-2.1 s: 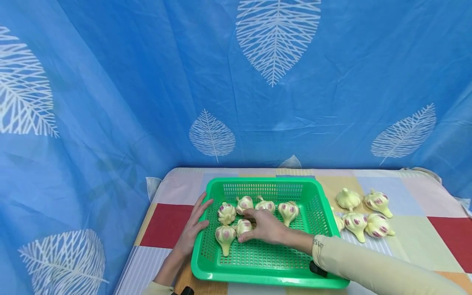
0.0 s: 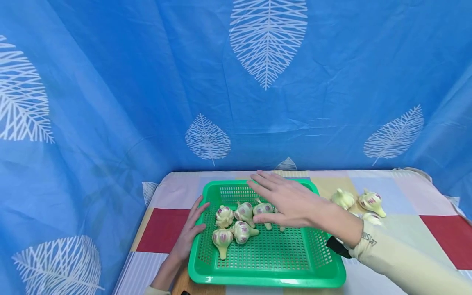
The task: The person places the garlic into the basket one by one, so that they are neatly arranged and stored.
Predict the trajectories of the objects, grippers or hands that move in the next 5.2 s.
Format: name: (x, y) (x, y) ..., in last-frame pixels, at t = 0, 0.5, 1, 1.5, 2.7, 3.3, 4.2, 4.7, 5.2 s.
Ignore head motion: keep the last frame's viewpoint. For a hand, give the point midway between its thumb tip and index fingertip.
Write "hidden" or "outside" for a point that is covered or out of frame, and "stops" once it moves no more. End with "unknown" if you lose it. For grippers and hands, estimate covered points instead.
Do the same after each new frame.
purple-streaked garlic bulb: (371, 202) (371, 202) (371, 202) (371, 202) (371, 202) (371, 202) (370, 199) (371, 181) (371, 163)
right hand: (253, 199) (299, 189) (335, 186) (371, 194) (399, 212) (382, 200) (370, 196) (372, 178) (369, 158)

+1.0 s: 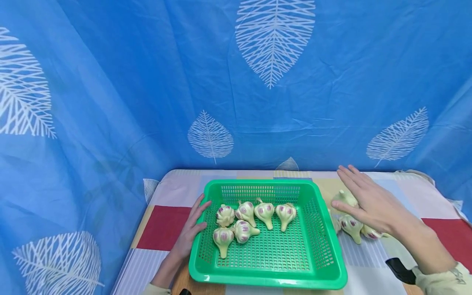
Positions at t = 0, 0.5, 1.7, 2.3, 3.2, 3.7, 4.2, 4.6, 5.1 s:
purple-streaked garlic bulb: (373, 203) (373, 203) (373, 203) (373, 203) (373, 201) (375, 183) (376, 166) (353, 167) (318, 181)
right hand: (338, 187) (374, 196) (401, 214) (385, 202) (372, 198) (375, 180) (373, 160) (352, 165) (315, 180)

